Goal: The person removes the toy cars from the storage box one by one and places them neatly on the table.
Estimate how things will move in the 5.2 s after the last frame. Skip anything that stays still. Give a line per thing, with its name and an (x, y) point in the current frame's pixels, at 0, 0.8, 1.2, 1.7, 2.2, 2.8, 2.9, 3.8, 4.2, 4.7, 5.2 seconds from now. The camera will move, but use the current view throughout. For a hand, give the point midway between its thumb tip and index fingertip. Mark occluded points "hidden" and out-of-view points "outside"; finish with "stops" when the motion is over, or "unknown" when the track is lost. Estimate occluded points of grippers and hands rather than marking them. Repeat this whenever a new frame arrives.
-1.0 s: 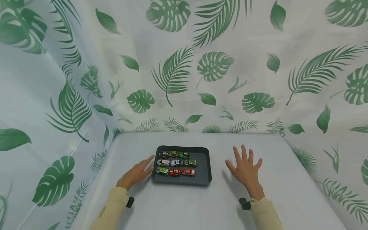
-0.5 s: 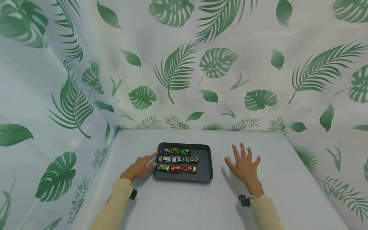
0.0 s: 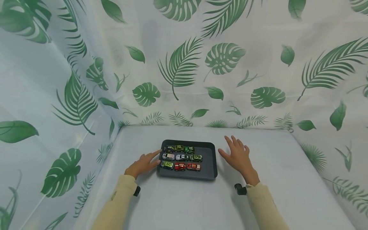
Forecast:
black and blue toy car: (168, 148) (168, 148) (168, 148) (168, 148) (168, 147) (167, 147) (167, 147) (168, 144) (175, 139) (191, 136) (209, 135)
right hand: (228, 143) (200, 137) (185, 138) (176, 142) (173, 144) (172, 147) (172, 147) (174, 142) (180, 140) (195, 136) (213, 135)

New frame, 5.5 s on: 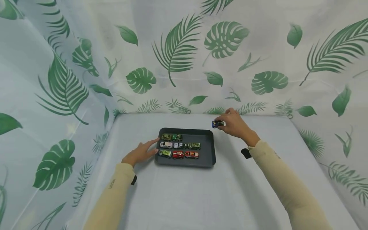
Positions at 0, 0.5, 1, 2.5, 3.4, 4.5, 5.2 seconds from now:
black and blue toy car: (219, 124) (227, 130) (225, 136) (216, 139) stops
right hand: (223, 125) (231, 131) (230, 136) (229, 134) (217, 126) (189, 127) (173, 137)

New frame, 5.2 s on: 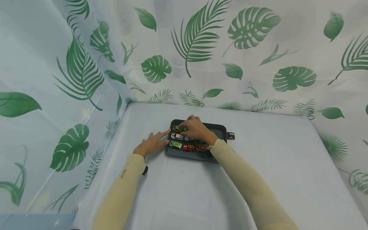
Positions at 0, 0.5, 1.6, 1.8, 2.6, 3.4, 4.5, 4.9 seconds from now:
white and pink toy car: (177, 136) (176, 136) (175, 135) (176, 135) (184, 130) (203, 127) (238, 132) (239, 138)
right hand: (186, 131) (182, 134) (181, 134) (181, 133) (191, 130) (210, 127) (244, 132) (246, 138)

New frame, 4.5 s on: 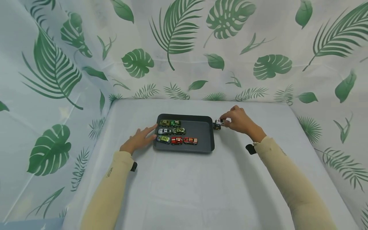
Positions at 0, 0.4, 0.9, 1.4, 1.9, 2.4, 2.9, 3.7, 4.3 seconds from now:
white and pink toy car: (223, 122) (224, 128) (220, 133) stops
right hand: (228, 122) (230, 127) (227, 133) (225, 133) (226, 129) (222, 122) (210, 117) (189, 116) (177, 121)

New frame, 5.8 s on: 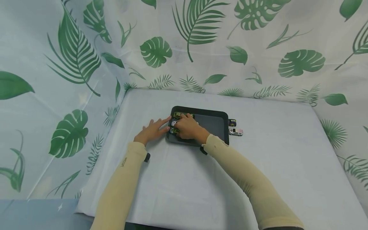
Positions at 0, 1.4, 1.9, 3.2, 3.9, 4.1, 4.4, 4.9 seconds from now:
lime green toy car: (175, 131) (190, 121) (206, 119) (241, 125) (239, 136) (237, 138) stops
right hand: (183, 132) (198, 123) (212, 121) (248, 127) (246, 138) (245, 140) stops

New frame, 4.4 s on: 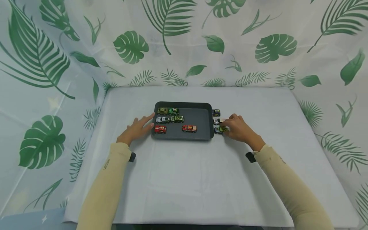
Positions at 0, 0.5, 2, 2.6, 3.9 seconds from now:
right hand: (228, 130) (228, 130) (221, 106) (193, 100) (166, 107)

